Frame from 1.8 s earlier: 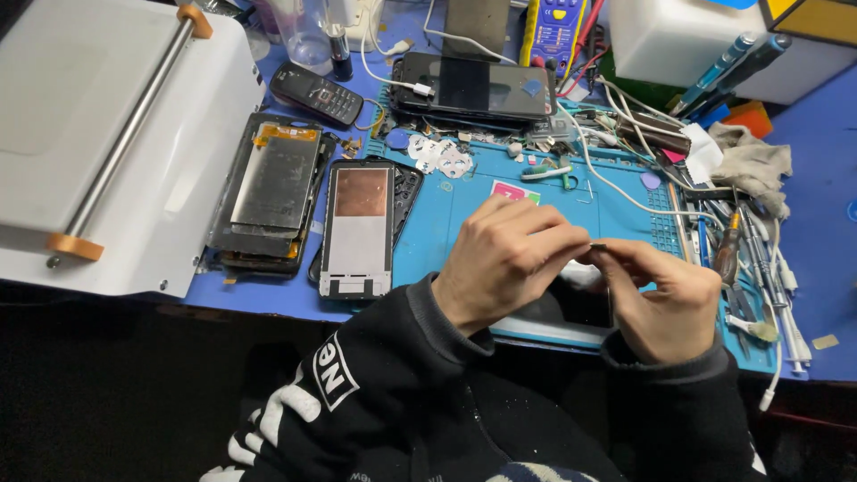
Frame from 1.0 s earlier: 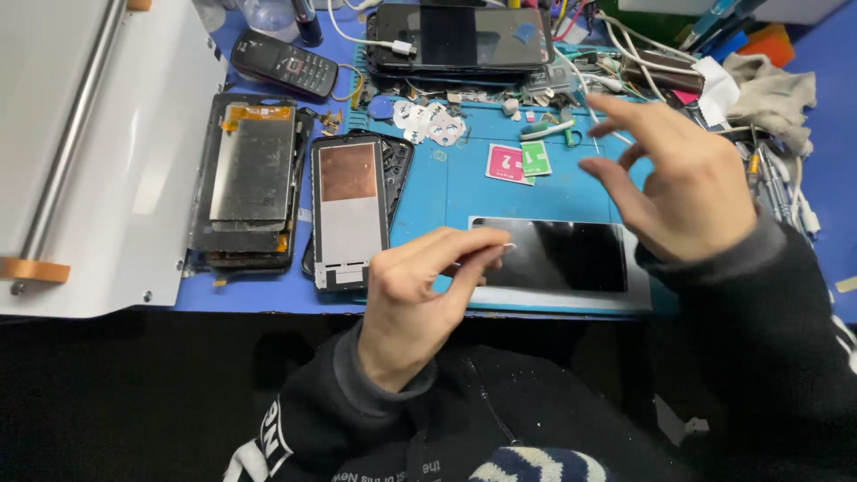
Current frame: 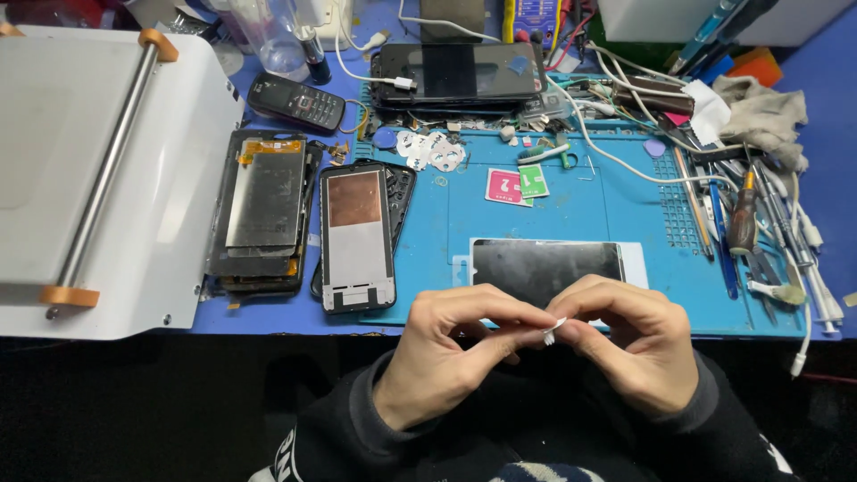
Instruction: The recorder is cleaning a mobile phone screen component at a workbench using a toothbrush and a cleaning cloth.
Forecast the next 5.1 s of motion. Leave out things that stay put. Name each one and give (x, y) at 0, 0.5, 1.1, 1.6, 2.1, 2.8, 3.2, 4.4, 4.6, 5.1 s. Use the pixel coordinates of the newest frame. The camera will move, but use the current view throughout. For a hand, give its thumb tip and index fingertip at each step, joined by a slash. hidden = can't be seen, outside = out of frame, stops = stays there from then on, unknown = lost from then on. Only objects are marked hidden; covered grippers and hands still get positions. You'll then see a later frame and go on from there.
small white cleaning wipe: (553, 329) (556, 302) (577, 290) (580, 289) (569, 301) (579, 302) hidden (680, 314) (688, 307) (619, 298)
black phone screen panel with silver back and flex cable: (546, 270) (546, 270) (546, 270) (546, 270) (546, 270) (546, 270) (546, 270) (546, 270) (546, 270) (564, 280)
left hand: (534, 336)/(546, 321) (540, 315)/(546, 302) (548, 293)/(563, 270) (564, 307)/(566, 286) (549, 302)/(554, 253) (550, 317)/(572, 292) (549, 312)/(567, 285) (548, 312)/(553, 264) (561, 334)/(544, 225) (573, 345)/(562, 217)
right hand: (560, 333)/(556, 326) (552, 316)/(560, 298) (588, 291)/(600, 262) (576, 296)/(581, 268) (563, 307)/(575, 298) (577, 308)/(579, 275) (574, 298)/(579, 290) (691, 325)/(679, 306) (717, 307)/(702, 294) (656, 309)/(635, 291)

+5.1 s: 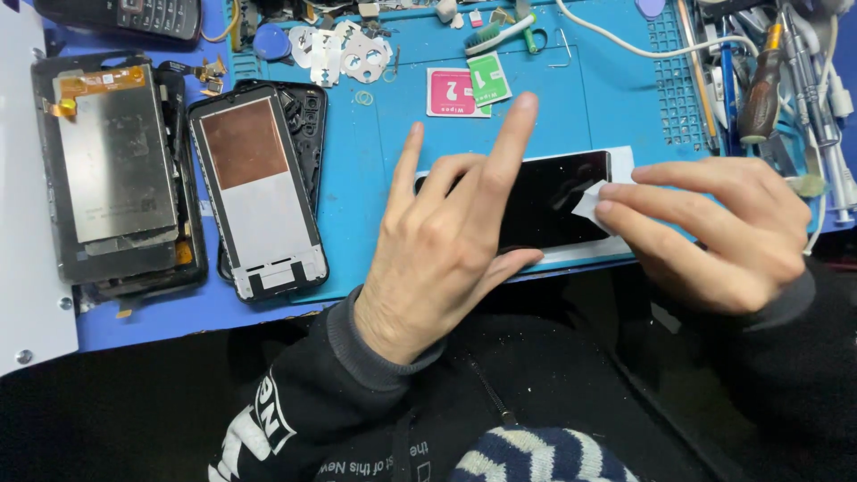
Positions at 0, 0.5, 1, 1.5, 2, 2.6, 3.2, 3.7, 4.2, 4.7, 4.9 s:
small white cleaning wipe: (592, 204) (604, 204) (561, 226) (552, 254) (565, 253) (566, 193) (507, 197) (444, 221) (424, 257) (427, 245) (427, 200)
black phone screen panel with silver back and flex cable: (520, 204) (521, 215) (522, 215) (521, 223) (520, 219) (512, 226) stops
left hand: (537, 269)/(512, 105) (533, 283)/(517, 133) (537, 275)/(506, 123) (534, 284)/(510, 138) (532, 283)/(499, 125) (488, 313)/(499, 284) (474, 303)/(489, 294) (471, 315)/(488, 305) (477, 321)/(486, 309) (479, 322)/(482, 322) (469, 340)/(479, 342)
right hand: (637, 212)/(614, 194) (640, 205)/(620, 201) (598, 280)/(565, 230) (606, 357)/(560, 235) (611, 357)/(572, 247) (594, 310)/(565, 182) (549, 300)/(512, 189) (501, 311)/(453, 192) (502, 346)/(432, 234) (501, 329)/(435, 220) (496, 313)/(440, 195)

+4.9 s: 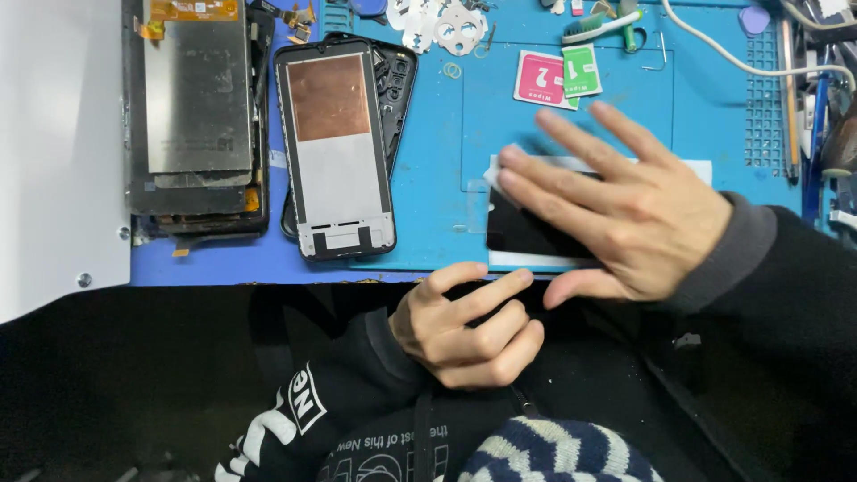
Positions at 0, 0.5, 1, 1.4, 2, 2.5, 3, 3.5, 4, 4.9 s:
small white cleaning wipe: (502, 173) (513, 182) (509, 230) (497, 184) (488, 220) (543, 238) (612, 239) (671, 208) (649, 239) (653, 185)
left hand: (518, 324)/(534, 328) (477, 306)/(471, 325) (473, 309)/(468, 316) (480, 306)/(468, 313) (469, 293)/(471, 305) (484, 294)/(472, 298) (464, 274)/(469, 294) (556, 300)/(545, 299) (555, 254)/(537, 121) (548, 257)/(518, 121)
right hand: (558, 301)/(515, 170) (565, 319)/(515, 191) (573, 352)/(508, 241) (544, 294)/(505, 178) (542, 316)/(500, 190) (608, 349)/(555, 230) (672, 353)/(634, 220) (716, 344)/(682, 210) (694, 362)/(665, 236) (662, 290)/(653, 179)

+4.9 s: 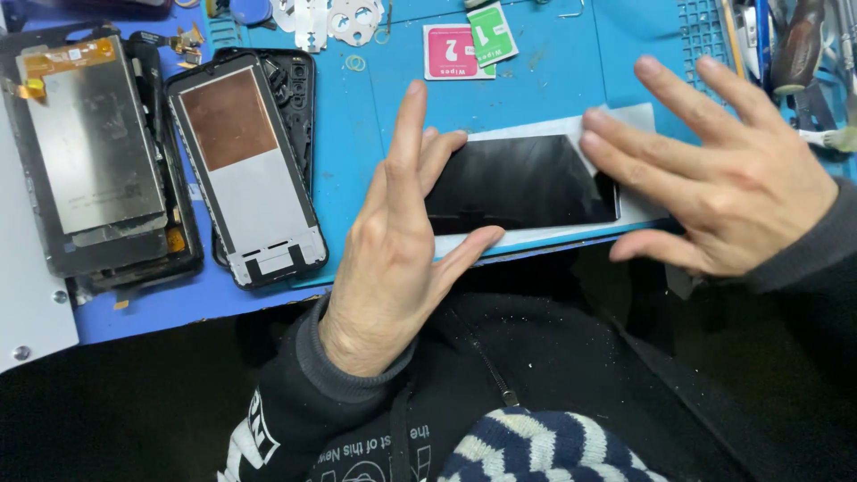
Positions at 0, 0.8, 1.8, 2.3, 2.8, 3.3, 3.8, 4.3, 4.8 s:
small white cleaning wipe: (589, 142) (540, 136) (436, 155) (522, 190) (558, 149) (577, 151) (548, 165) (577, 170) (554, 193)
left hand: (494, 235)/(419, 104) (489, 239)/(410, 100) (501, 258)/(368, 100) (509, 302)/(401, 109) (513, 278)/(394, 107) (492, 242)/(392, 102) (474, 237)/(380, 84) (474, 248)/(384, 82) (476, 252)/(402, 88)
right hand: (617, 248)/(589, 136) (579, 261)/(536, 151) (489, 269)/(430, 150) (599, 316)/(528, 203) (593, 278)/(552, 153) (609, 272)/(580, 147) (598, 321)/(541, 210) (623, 316)/(578, 196) (606, 318)/(558, 210)

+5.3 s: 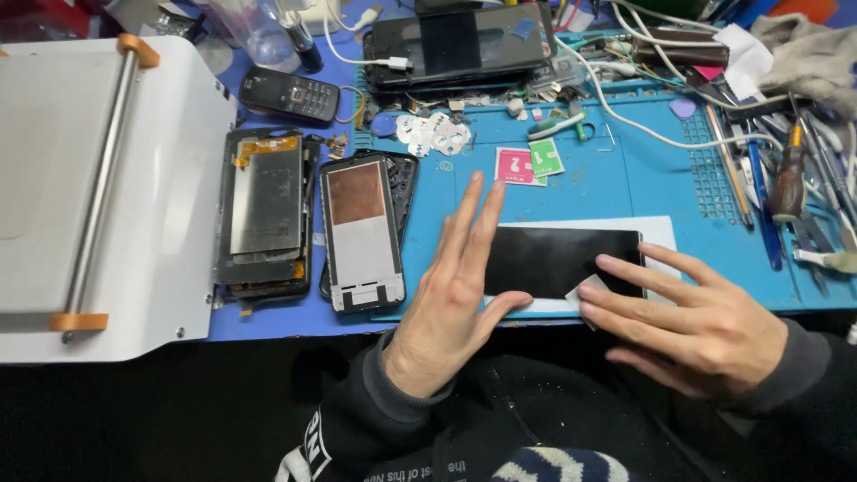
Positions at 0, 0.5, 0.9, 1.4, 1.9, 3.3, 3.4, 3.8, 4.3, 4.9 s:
small white cleaning wipe: (587, 297) (712, 275) (706, 268) (731, 266) (722, 271) (561, 269) (540, 283) (575, 274) (570, 288) (557, 277)
black phone screen panel with silver back and flex cable: (560, 264) (569, 263) (572, 264) (567, 251) (574, 262) (573, 277) stops
left hand: (531, 307)/(497, 183) (553, 304)/(536, 194) (567, 305)/(579, 184) (576, 290)/(595, 259) (566, 294)/(559, 192) (538, 314)/(471, 203) (535, 313)/(470, 203) (535, 322)/(478, 208) stops
right hand: (621, 358)/(586, 294) (724, 293)/(715, 267) (717, 264)/(717, 248) (736, 262)/(740, 257) (732, 266)/(735, 260) (572, 334)/(564, 270) (558, 346)/(549, 272) (592, 336)/(571, 288) (598, 335)/(572, 280) (586, 326)/(566, 272)

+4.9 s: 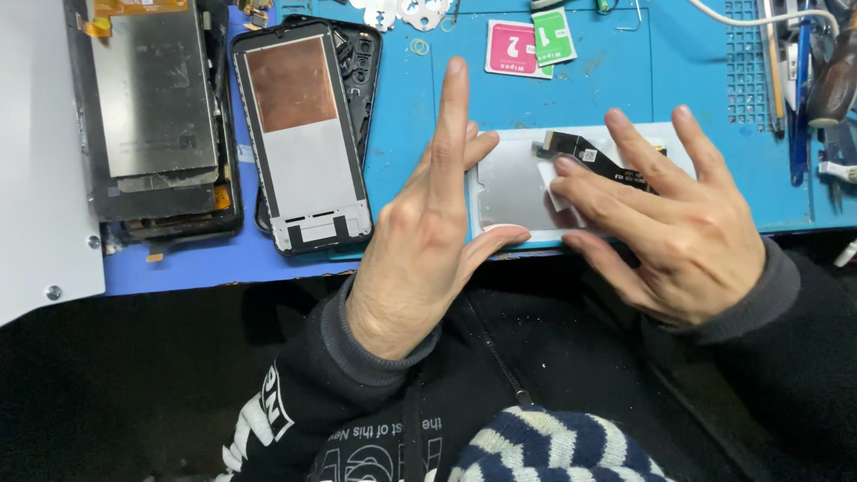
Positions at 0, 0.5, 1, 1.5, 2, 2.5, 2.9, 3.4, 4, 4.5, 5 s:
small white cleaning wipe: (553, 183) (540, 192) (547, 217) (563, 215) (515, 212) (517, 215) (491, 188) (499, 188) (494, 216) (489, 176) (497, 140)
left hand: (527, 238)/(463, 78) (527, 255)/(473, 101) (509, 271)/(462, 113) (509, 271)/(469, 114) (512, 253)/(454, 106) (510, 251)/(454, 108) (510, 248)/(449, 101) (513, 249)/(444, 101) (508, 252)/(437, 104) (517, 263)/(410, 93) (504, 268)/(499, 222)
right hand: (583, 243)/(567, 177) (582, 243)/(554, 180) (598, 251)/(554, 219) (606, 250)/(562, 213) (544, 247)/(506, 216) (553, 253)/(511, 227) (525, 232)/(497, 193) (522, 230)/(497, 193) (529, 267)/(487, 231) (513, 219)/(483, 162) (516, 201)/(494, 148)

